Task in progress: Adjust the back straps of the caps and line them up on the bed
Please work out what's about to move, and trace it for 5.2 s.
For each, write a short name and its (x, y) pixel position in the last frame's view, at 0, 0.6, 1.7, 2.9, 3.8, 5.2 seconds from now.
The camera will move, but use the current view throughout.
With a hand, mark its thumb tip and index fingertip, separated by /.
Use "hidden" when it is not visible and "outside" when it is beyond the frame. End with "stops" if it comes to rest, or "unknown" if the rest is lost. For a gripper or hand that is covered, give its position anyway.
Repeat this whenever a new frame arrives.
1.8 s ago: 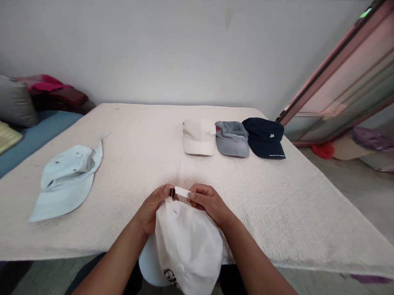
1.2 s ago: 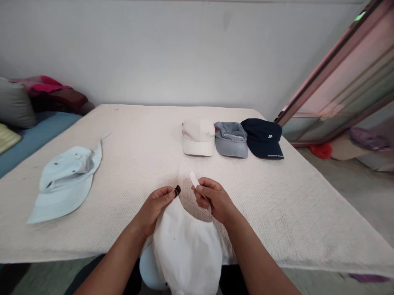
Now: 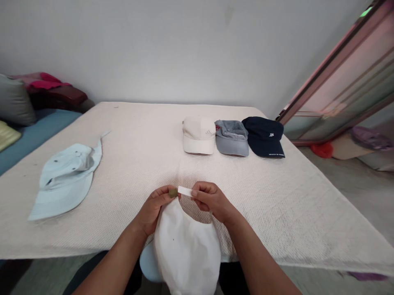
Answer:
white cap with black CK logo: (184, 249) (185, 251) (184, 255) (186, 257) stops
left hand: (177, 194)/(176, 195) (179, 197)/(178, 198) (179, 201)/(182, 197) (184, 202)/(185, 204) (185, 210)/(184, 204) (186, 211)/(185, 204)
right hand: (192, 191)/(196, 199) (192, 196)/(195, 203) (190, 199)/(191, 203) (189, 202)/(193, 206) (190, 202)/(188, 197) (189, 204)/(188, 202)

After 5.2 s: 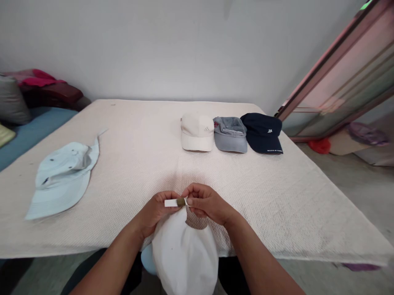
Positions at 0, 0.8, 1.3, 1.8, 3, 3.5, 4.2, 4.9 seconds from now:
white cap with black CK logo: (183, 254) (184, 253) (203, 231) (199, 198) (301, 189) stops
pale blue cap with polo logo: (62, 176) (62, 176) (62, 176) (62, 176) (62, 176) (62, 176) (158, 184) (193, 231)
left hand: (184, 207)/(183, 201) (178, 200)/(178, 202) (184, 193)/(191, 190) (161, 165)/(166, 153) (149, 184)/(146, 182) (57, 215)/(54, 215) (161, 211)/(158, 223) (171, 229)/(179, 211)
right hand: (187, 201)/(186, 198) (187, 199)/(186, 201) (219, 171)/(216, 175) (237, 210)/(219, 193) (228, 189)/(223, 186) (157, 201)/(151, 204) (184, 174)/(178, 169) (224, 194)/(206, 191)

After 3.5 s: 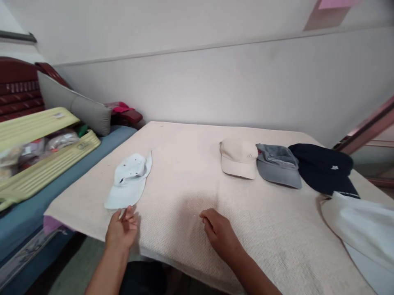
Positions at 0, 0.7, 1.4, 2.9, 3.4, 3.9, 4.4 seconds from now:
pale blue cap with polo logo: (129, 179) (219, 202) (241, 254) (244, 274) (237, 278) (237, 285) (237, 287)
left hand: (127, 209)/(126, 208) (215, 232)/(211, 244) (231, 254)/(235, 237) unknown
right hand: (206, 220)/(200, 221) (239, 199)/(229, 192) (294, 233)/(267, 223) (289, 213)/(279, 212) (264, 214)/(261, 220) (256, 226)/(259, 237) (255, 230)/(258, 240)

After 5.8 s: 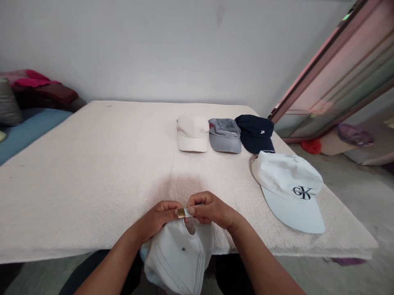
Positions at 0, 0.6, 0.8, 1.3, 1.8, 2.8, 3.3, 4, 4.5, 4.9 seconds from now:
pale blue cap with polo logo: (177, 256) (176, 257) (177, 257) (176, 255) (177, 255) (177, 256) (175, 242) (212, 218) (225, 190) (234, 207)
left hand: (182, 211)/(183, 218) (183, 212)/(189, 212) (184, 215)/(192, 212) (181, 214)/(187, 209) (182, 215)/(187, 211) (185, 212)/(189, 216) (167, 190)/(168, 190) (187, 192)/(192, 190) (196, 178)/(200, 179) (211, 191)/(215, 192)
right hand: (189, 210)/(192, 215) (185, 201)/(186, 208) (184, 204)/(179, 206) (190, 206)/(186, 203) (188, 209)/(187, 205) (182, 212)/(183, 209) (194, 218)/(187, 215) (236, 171)/(235, 175) (239, 176)/(234, 171) (242, 188)/(238, 184)

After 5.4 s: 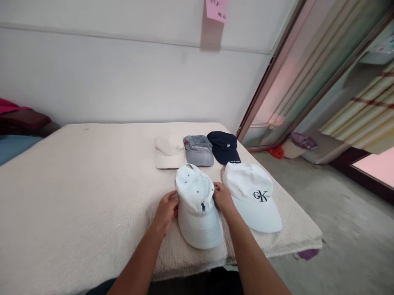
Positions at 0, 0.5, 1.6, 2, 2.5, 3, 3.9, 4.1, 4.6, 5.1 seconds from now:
pale blue cap with polo logo: (198, 202) (197, 204) (193, 204) (185, 208) (185, 208) (185, 208) (185, 208) (187, 206) (169, 216) (131, 244)
left hand: (182, 196)/(180, 189) (177, 189)/(183, 190) (173, 189)/(176, 189) (167, 193)/(167, 189) (113, 212)/(68, 183) (101, 214)/(43, 186) (153, 195)/(153, 204) (162, 196)/(165, 202) (151, 189)/(163, 189) (135, 199)/(141, 201)

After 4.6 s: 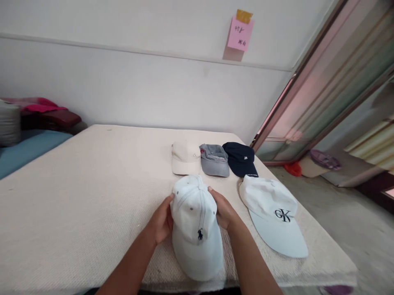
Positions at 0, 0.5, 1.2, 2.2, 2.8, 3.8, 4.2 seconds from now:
pale blue cap with polo logo: (196, 224) (163, 247) (167, 247) (167, 259) (167, 255) (160, 234) (156, 222)
left hand: (174, 194)/(184, 196) (162, 202)/(165, 205) (159, 214)/(166, 204) (170, 205)/(169, 212) (167, 207)/(170, 206) (140, 194)/(154, 196) (136, 232)/(144, 222)
right hand: (209, 188)/(202, 194) (180, 208)/(169, 208) (177, 194)/(177, 193) (172, 202)/(168, 205) (172, 201)/(172, 205) (181, 196)/(180, 191) (186, 187)/(183, 183)

